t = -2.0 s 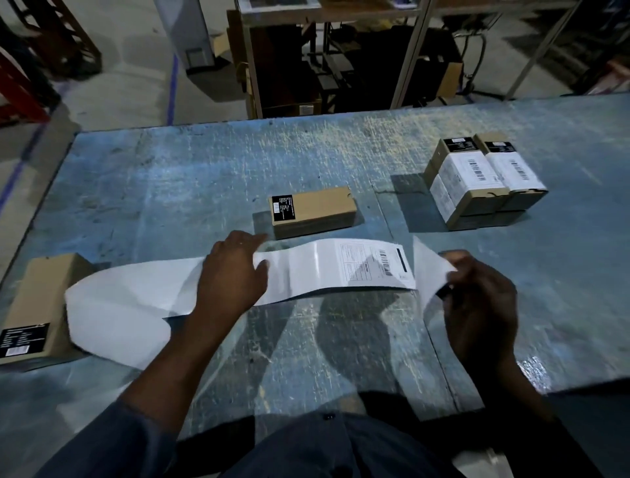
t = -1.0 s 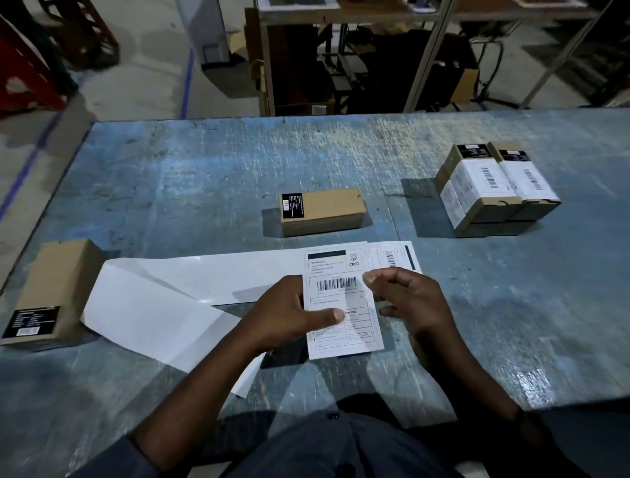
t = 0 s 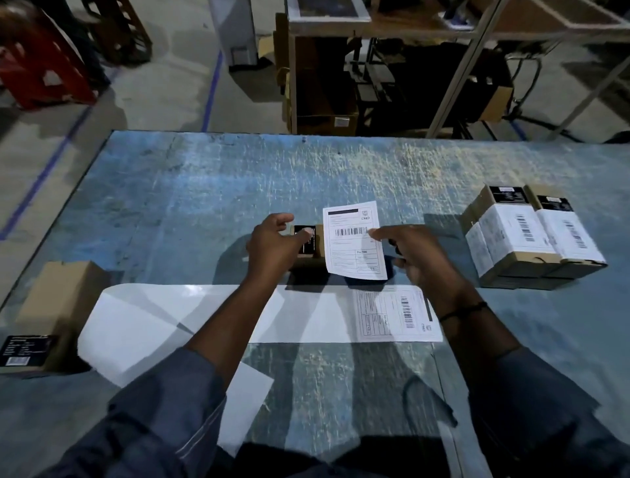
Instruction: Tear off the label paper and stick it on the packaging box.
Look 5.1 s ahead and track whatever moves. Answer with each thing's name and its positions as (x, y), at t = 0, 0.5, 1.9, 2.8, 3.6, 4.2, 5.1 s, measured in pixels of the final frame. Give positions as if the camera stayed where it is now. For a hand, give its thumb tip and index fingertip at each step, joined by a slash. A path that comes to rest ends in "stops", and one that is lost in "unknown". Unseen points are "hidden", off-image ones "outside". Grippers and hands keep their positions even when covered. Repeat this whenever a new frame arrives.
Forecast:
small brown cardboard box with black sticker: (319, 246) (313, 247) (330, 246) (339, 250) (338, 252) (339, 255) (337, 243)
white barcode shipping label: (354, 241) (347, 244) (346, 247) (344, 248) (345, 253) (345, 255) (344, 236)
left hand: (308, 229)/(292, 217) (311, 230)/(301, 222) (320, 236)/(303, 224) (320, 243)/(324, 219) (321, 235)/(323, 226) (309, 277)/(329, 236) (328, 258)/(337, 220)
right hand: (370, 233)/(377, 232) (362, 236)/(366, 240) (361, 237)/(386, 233) (371, 248)/(376, 224) (358, 232)/(351, 230) (370, 276)/(370, 226) (363, 246)/(352, 218)

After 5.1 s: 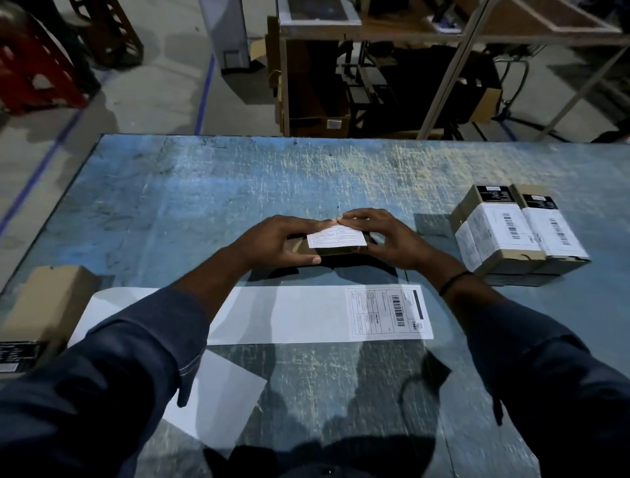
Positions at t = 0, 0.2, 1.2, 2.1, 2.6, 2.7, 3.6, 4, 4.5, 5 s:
small brown cardboard box with black sticker: (329, 243) (330, 245) (325, 235) (325, 233) (323, 232) (324, 232) (326, 233) (325, 233) (316, 256) (316, 259)
white barcode shipping label: (336, 237) (336, 240) (333, 227) (331, 226) (331, 224) (332, 224) (331, 224) (331, 226) (321, 254) (326, 260)
left hand: (319, 258)/(328, 220) (319, 259)/(330, 225) (315, 224)/(317, 224) (309, 231)/(306, 223) (306, 233)/(304, 228) (305, 235)/(303, 227) (309, 234)/(303, 217) (296, 243)/(301, 225) (306, 272)/(298, 236) (303, 282)/(330, 269)
right hand: (354, 246)/(343, 218) (356, 246)/(340, 220) (327, 215)/(342, 223) (345, 237)/(359, 216) (324, 230)/(355, 221) (331, 230)/(356, 222) (364, 247)/(353, 215) (361, 239)/(362, 224) (340, 286)/(349, 249) (334, 291)/(351, 245)

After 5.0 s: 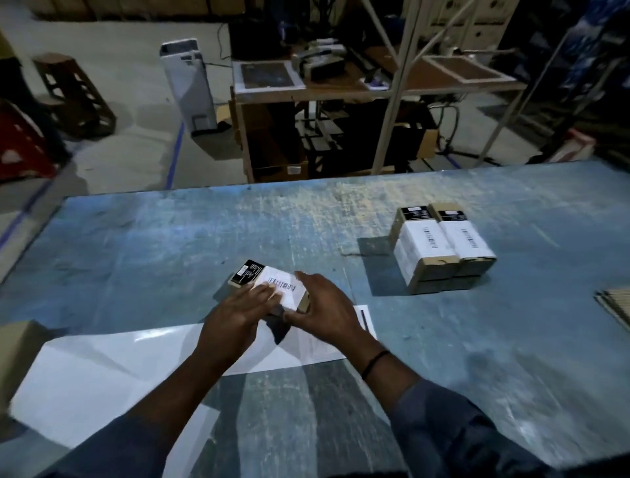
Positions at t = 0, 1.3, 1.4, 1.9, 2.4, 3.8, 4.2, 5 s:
small brown cardboard box with black sticker: (271, 288) (475, 218) (474, 219) (468, 220) stops
small brown cardboard box with black sticker: (17, 370) (17, 370) (17, 370) (17, 370) (17, 370) (192, 259) (289, 263) (286, 265)
white barcode shipping label: (280, 288) (474, 216) (474, 217) stops
left hand: (253, 308)/(278, 293) (460, 248)/(446, 221) (457, 248)/(446, 221) (408, 250)/(398, 226) (204, 303)/(191, 281) (162, 299)/(159, 249) (267, 283)/(268, 251) (276, 354)/(270, 319)
right hand: (284, 312)/(297, 270) (463, 247)/(489, 214) (462, 248)/(489, 215) (441, 244)/(467, 212) (229, 309)/(231, 281) (216, 271)/(213, 244) (308, 276)/(311, 253) (294, 362)/(303, 335)

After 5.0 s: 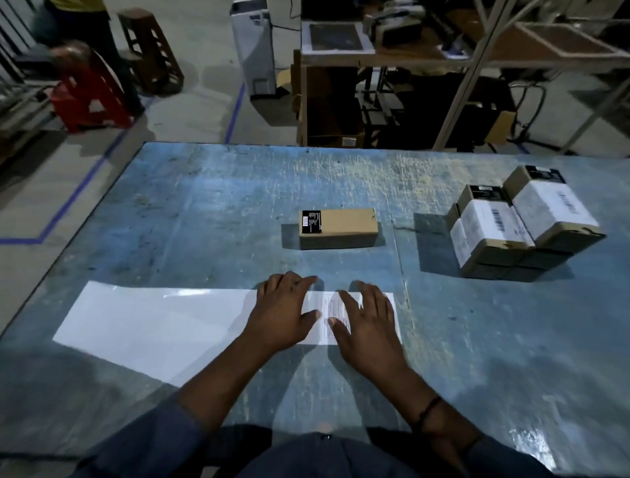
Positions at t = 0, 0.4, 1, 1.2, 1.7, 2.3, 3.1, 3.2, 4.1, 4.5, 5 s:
small brown cardboard box with black sticker: (338, 229) (338, 229) (338, 229) (338, 229) (338, 229) (338, 229) (338, 229) (338, 229) (333, 229) (336, 229) (318, 229)
white barcode shipping label: (352, 316) (323, 314) (310, 303) (318, 304) (342, 315) (410, 288) (314, 300) (322, 308) (365, 222) (352, 221) (347, 205)
long white label backing strip: (217, 320) (168, 341) (162, 339) (167, 337) (211, 347) (160, 320) (163, 325) stops
left hand: (319, 308)/(316, 276) (289, 308)/(288, 306) (285, 308)/(288, 315) (294, 312)/(299, 316) (259, 293)/(265, 296) (244, 273)/(251, 255) (303, 303)/(305, 295) (307, 310)/(312, 301) (310, 217)/(305, 212) (318, 216)/(314, 210) (320, 215)/(317, 208)
right hand: (334, 319)/(345, 296) (303, 324)/(317, 308) (284, 317)/(292, 319) (301, 319)/(300, 322) (368, 310)/(362, 327) (440, 303)/(431, 309) (323, 333)/(337, 316) (350, 307)/(359, 303) (382, 209)/(390, 218) (368, 209)/(375, 214) (368, 190)/(366, 196)

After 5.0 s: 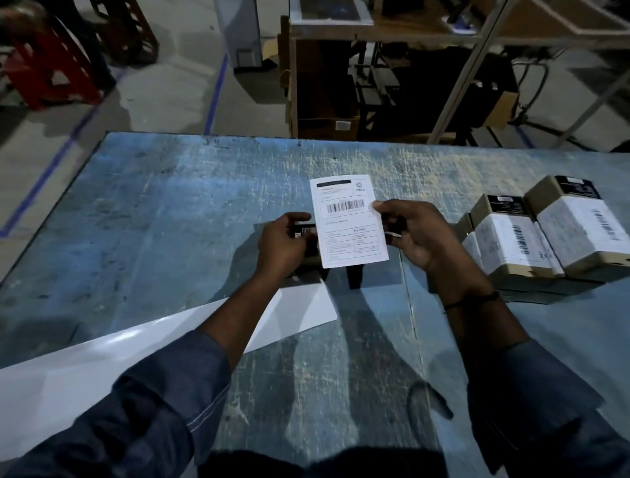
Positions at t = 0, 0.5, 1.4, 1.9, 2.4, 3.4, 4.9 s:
small brown cardboard box with black sticker: (313, 242) (320, 243) (337, 244) (337, 243) (339, 244) (335, 245) (339, 258)
white barcode shipping label: (348, 221) (351, 236) (348, 243) (349, 244) (349, 244) (347, 244) (344, 259)
left hand: (316, 230)/(312, 222) (315, 224)/(317, 227) (314, 229)/(311, 237) (317, 230)/(310, 239) (316, 232)/(310, 239) (320, 226)/(301, 232) (307, 221)/(310, 230)
right hand: (374, 207)/(370, 209) (371, 221)/(376, 223) (370, 233)/(382, 239) (368, 232)/(377, 245) (371, 235)/(383, 245) (388, 243)/(379, 218) (371, 228)/(359, 229)

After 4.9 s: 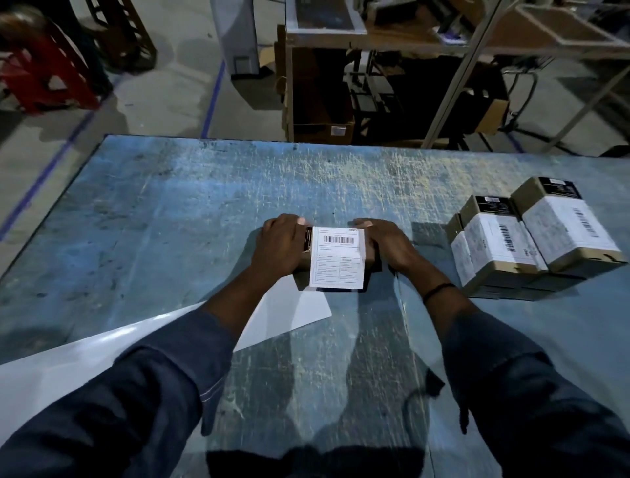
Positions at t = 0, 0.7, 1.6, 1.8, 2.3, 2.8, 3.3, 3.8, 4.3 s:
white barcode shipping label: (338, 258) (343, 245) (339, 239) (340, 241) (344, 240) (341, 240) (340, 239) (338, 243) (339, 247)
left hand: (302, 221)/(304, 231) (312, 260)/(324, 237) (321, 260)/(329, 241) (322, 256)/(331, 240) (334, 238)/(328, 237) (338, 252)/(332, 240) (315, 248)/(325, 225) (337, 251)/(324, 232) (318, 253)/(324, 229)
right hand: (364, 228)/(352, 230) (354, 263)/(345, 239) (361, 253)/(346, 239) (362, 257)/(348, 245) (358, 219)/(362, 225) (346, 247)/(351, 228) (363, 254)/(358, 227) (345, 242)/(358, 221) (363, 246)/(355, 232)

